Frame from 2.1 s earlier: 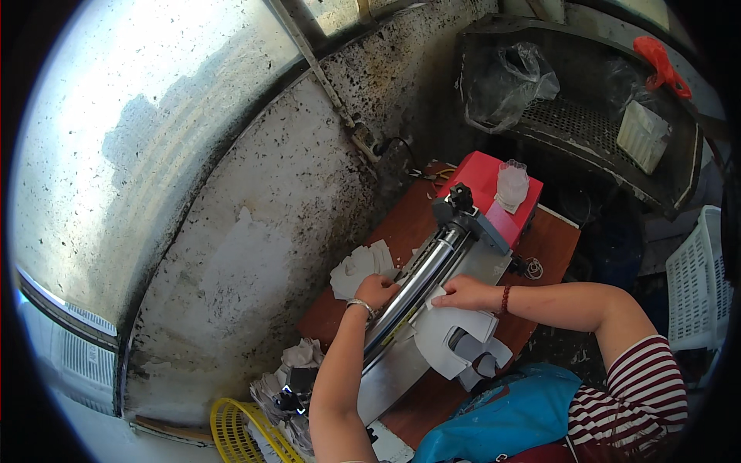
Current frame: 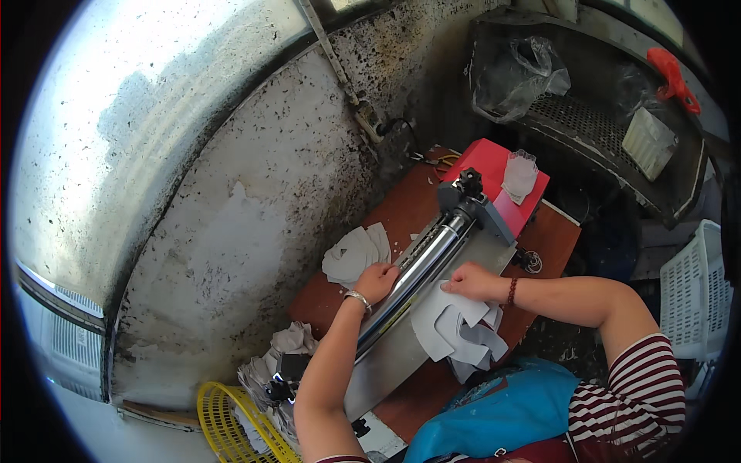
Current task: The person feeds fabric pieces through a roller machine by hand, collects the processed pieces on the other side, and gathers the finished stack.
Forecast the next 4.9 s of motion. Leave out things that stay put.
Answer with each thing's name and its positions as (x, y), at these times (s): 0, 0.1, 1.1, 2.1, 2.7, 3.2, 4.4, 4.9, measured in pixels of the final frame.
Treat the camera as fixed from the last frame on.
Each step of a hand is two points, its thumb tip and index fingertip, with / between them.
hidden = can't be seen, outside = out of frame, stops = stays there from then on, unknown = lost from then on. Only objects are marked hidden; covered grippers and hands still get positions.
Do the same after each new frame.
left hand: (393, 271)/(395, 269) (395, 272)/(397, 272) (378, 267)/(380, 254) (382, 265)/(390, 256) (364, 255)/(369, 242) (380, 264)/(381, 253) (396, 269)/(395, 270) (394, 268)/(391, 267)

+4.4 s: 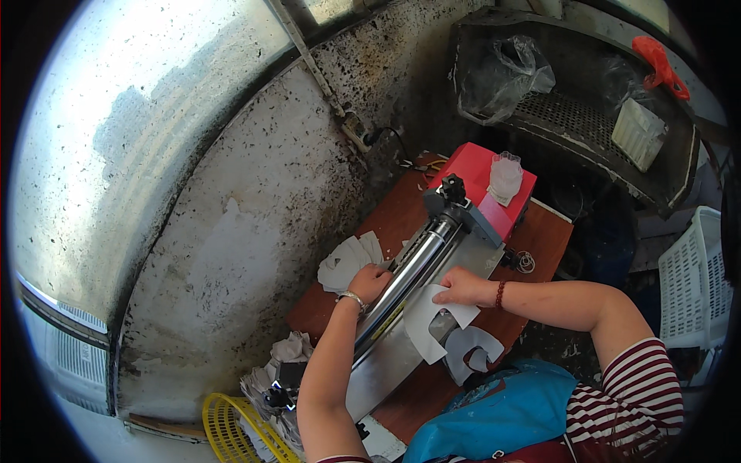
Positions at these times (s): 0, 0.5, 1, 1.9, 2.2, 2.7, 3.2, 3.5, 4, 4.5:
bunch of white curved fabric pieces: hidden hidden hidden (460, 352) (458, 365) (444, 321) (442, 316) (440, 308) (441, 317) (430, 310)
white curved fabric piece: hidden (392, 268) (335, 255) hidden hidden hidden hidden hidden hidden hidden
white curved fabric piece: hidden hidden hidden hidden hidden hidden (395, 266) (375, 245) hidden hidden
left hand: (388, 274)/(388, 275) (386, 273)/(384, 272) (319, 257)/(311, 243) (367, 280)/(369, 269) (373, 282)/(377, 272) (384, 277)/(386, 277) (388, 273)/(388, 268) (358, 254)/(362, 237) (372, 265)/(371, 259) (381, 276)/(389, 272)
right hand: (437, 299)/(440, 300) (438, 294)/(446, 299) (478, 335)/(482, 337) (476, 343)/(473, 335) (476, 364)/(469, 360) (452, 300)/(460, 310) (444, 289)/(449, 298) (444, 289)/(451, 296) (440, 295)/(449, 302) (431, 284)/(438, 293)

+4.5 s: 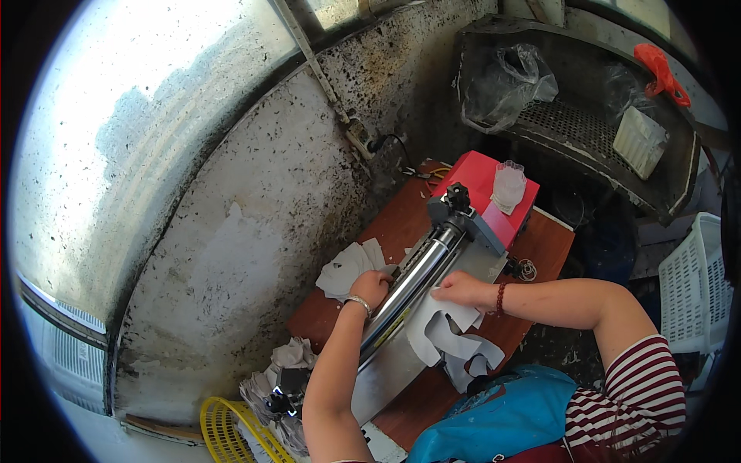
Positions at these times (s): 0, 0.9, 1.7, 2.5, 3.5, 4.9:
bunch of white curved fabric pieces: hidden hidden hidden hidden (444, 339) (437, 325)
white curved fabric piece: (389, 272) (379, 256) hidden hidden hidden hidden
white curved fabric piece: hidden hidden (394, 271) (357, 267) (363, 262) hidden
left hand: (384, 283)/(391, 279) (359, 261)/(355, 236) (389, 280)/(386, 278) (345, 279)/(337, 254) (348, 280)/(354, 263) (386, 291)/(386, 288)
right hand: (434, 292)/(441, 301) (450, 303)/(451, 292) (461, 345)/(463, 338) (484, 348)/(475, 341) (449, 317)/(451, 328) (431, 297)/(440, 306)

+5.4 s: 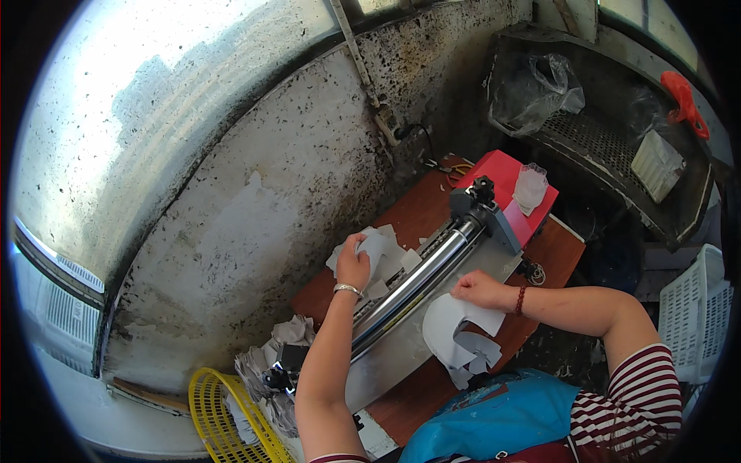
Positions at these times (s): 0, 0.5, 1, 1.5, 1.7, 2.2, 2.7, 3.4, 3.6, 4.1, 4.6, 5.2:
bunch of white curved fabric pieces: (448, 319) (435, 317) (420, 302) (468, 345) (467, 328) (460, 317) (457, 335) (453, 344) (451, 341) (450, 335) (467, 323) (467, 313)
white curved fabric piece: hidden hidden (374, 274) (403, 307) (403, 307) (403, 307) (399, 308) (440, 299) (440, 299) (402, 262) (374, 248) hidden
left hand: (362, 254)/(362, 239) (360, 251)/(364, 245) (357, 258)/(364, 251) (349, 258)/(358, 250) (368, 268)/(378, 259) (377, 276)/(380, 268) (384, 280)/(386, 274) (381, 276)/(384, 267) (393, 276)/(391, 273) (393, 261)/(386, 260) (362, 251)/(366, 232) (397, 267)/(393, 264)
right hand: (452, 294)/(456, 300) (440, 297)/(432, 288) (414, 274)/(406, 266) (459, 312)/(456, 318) (467, 304)/(465, 310) (474, 290)/(465, 277) (436, 302)/(418, 287) (462, 331)/(466, 333) (457, 323)/(458, 320) (455, 319)/(455, 317) (458, 298)/(458, 309) (458, 280)/(458, 292)

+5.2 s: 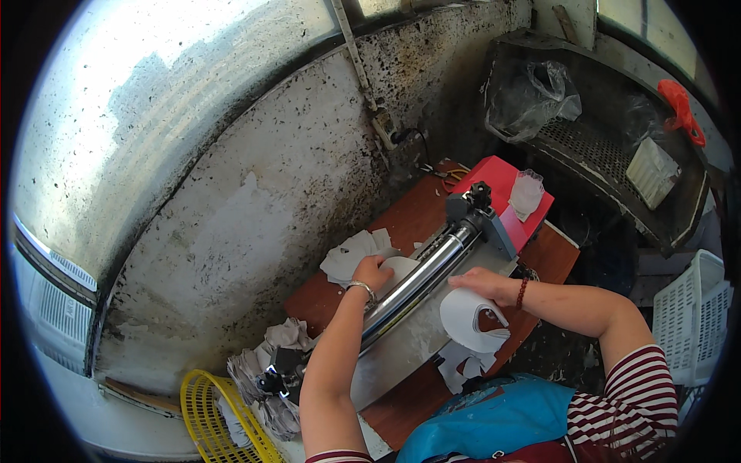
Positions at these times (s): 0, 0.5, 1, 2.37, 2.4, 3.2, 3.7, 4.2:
bunch of white curved fabric pieces: (463, 317) (446, 314) (443, 327) (450, 324) (449, 324) (447, 320) (447, 319) (436, 322)
white curved fabric piece: (398, 269) (372, 251) hidden hidden hidden hidden hidden hidden
left hand: (392, 270)/(388, 267) (359, 252)/(357, 227) (385, 276)/(388, 268) (372, 263)/(372, 251) (365, 258)/(365, 243) (369, 256)/(370, 240) (388, 272)/(387, 267) (385, 272)/(393, 267)
right hand: (454, 284)/(454, 296) (454, 290)/(453, 298) (434, 306)/(441, 313) (449, 302)/(452, 307) (449, 303)/(452, 308) (448, 301)/(452, 306) (444, 299)/(445, 302) (429, 294)/(430, 293)

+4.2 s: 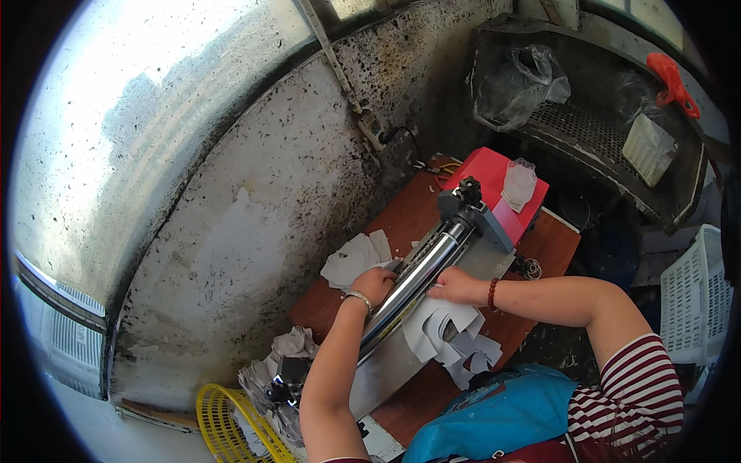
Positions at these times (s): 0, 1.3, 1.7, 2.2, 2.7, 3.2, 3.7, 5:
white curved fabric piece: hidden (399, 274) (364, 248) hidden hidden hidden hidden hidden
white curved fabric piece: hidden hidden hidden hidden hidden (392, 268) (364, 252) (339, 262)
left hand: (384, 275)/(392, 268) (392, 280)/(392, 280) (346, 253)/(342, 239) (400, 276)/(395, 276) (366, 258)/(363, 250) (393, 280)/(392, 280) (350, 251)/(347, 251) (330, 257)/(325, 256)
right hand: (428, 294)/(429, 292) (438, 297)/(439, 302) (445, 298)/(451, 304) (437, 292)/(437, 296) (451, 300)/(454, 303) (437, 293)/(439, 299) (453, 306)/(451, 303) (451, 311)/(449, 306)

